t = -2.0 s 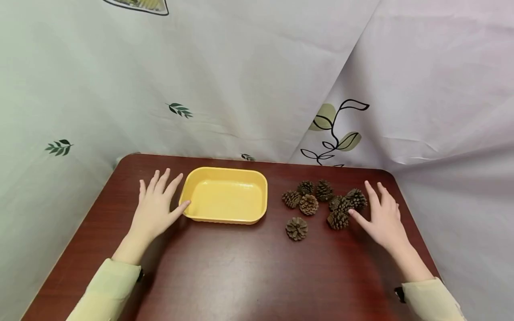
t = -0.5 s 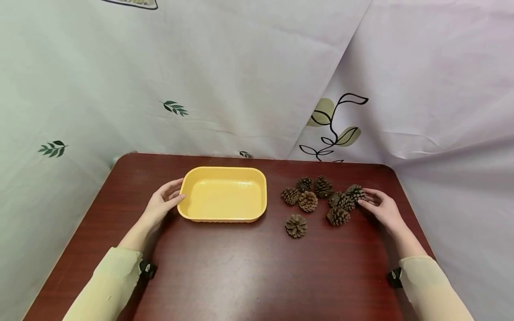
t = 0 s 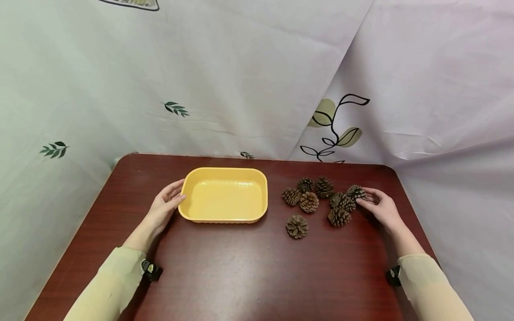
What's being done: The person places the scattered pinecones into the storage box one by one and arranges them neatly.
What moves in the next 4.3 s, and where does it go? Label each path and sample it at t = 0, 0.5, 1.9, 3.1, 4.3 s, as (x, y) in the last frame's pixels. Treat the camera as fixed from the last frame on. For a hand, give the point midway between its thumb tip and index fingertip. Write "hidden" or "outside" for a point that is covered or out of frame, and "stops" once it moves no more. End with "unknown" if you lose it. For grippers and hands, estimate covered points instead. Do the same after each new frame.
brown pinecone: (356, 194) (360, 189) (282, 181) (227, 197) (205, 204)
right hand: (357, 195) (360, 189) (277, 178) (219, 196) (192, 205)

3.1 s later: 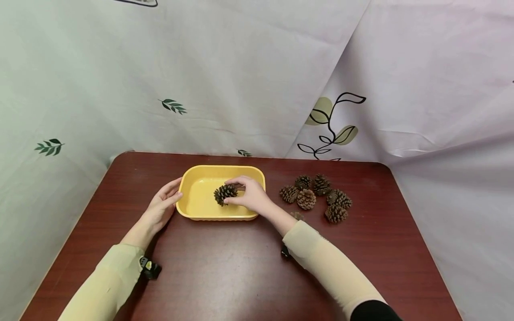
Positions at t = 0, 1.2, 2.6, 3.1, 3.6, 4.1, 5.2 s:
brown pinecone: (225, 194) (203, 201) (196, 206) stops
right hand: (218, 194) (190, 203) (189, 202) (219, 189) (257, 178) (290, 177) (338, 191)

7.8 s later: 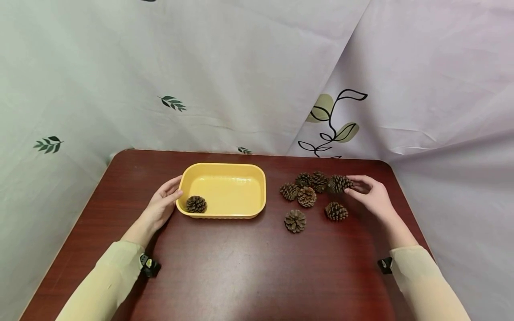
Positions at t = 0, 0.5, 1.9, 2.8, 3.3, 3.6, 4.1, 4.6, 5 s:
brown pinecone: (340, 185) (323, 178) (251, 188) (229, 198) (222, 201) (218, 203) stops
right hand: (344, 184) (326, 176) (250, 185) (225, 195) (216, 199) (210, 201) (204, 203) (203, 203) (208, 198)

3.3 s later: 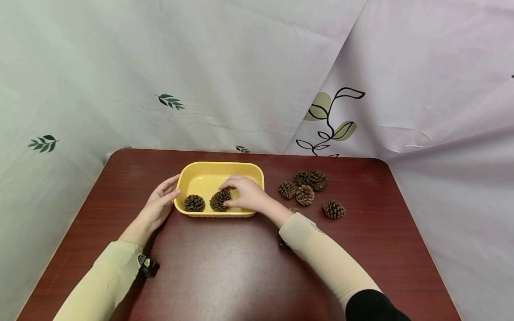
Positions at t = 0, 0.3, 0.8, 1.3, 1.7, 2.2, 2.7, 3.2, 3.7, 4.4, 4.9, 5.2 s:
right hand: (214, 198) (208, 200) (203, 202) (201, 202) (206, 197) (230, 186) (259, 179) (289, 178) (314, 188) (333, 199) (336, 208) (335, 210)

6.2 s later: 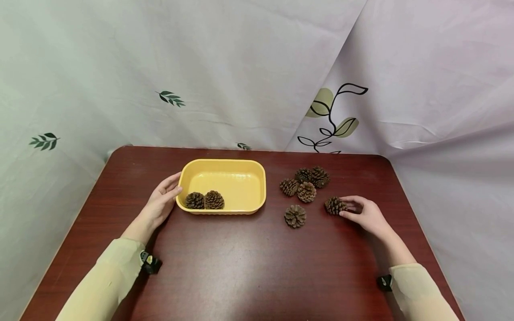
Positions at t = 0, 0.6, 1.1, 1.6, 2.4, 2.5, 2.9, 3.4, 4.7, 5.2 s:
brown pinecone: (336, 205) (334, 199) (325, 190) (316, 184) (287, 181) (282, 180) (262, 183) (247, 190) (234, 198) (233, 199)
right hand: (337, 207) (335, 201) (326, 192) (315, 186) (285, 180) (280, 180) (261, 182) (245, 188) (226, 199) (226, 201)

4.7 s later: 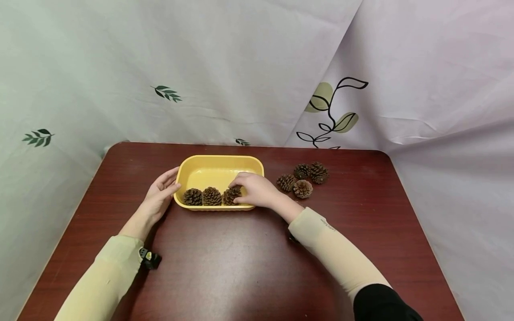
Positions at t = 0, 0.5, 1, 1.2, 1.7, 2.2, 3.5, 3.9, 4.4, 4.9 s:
right hand: (225, 195) (224, 198) (225, 196) (226, 195) (237, 189) (261, 186) (292, 210) (291, 210) (291, 211) (290, 205)

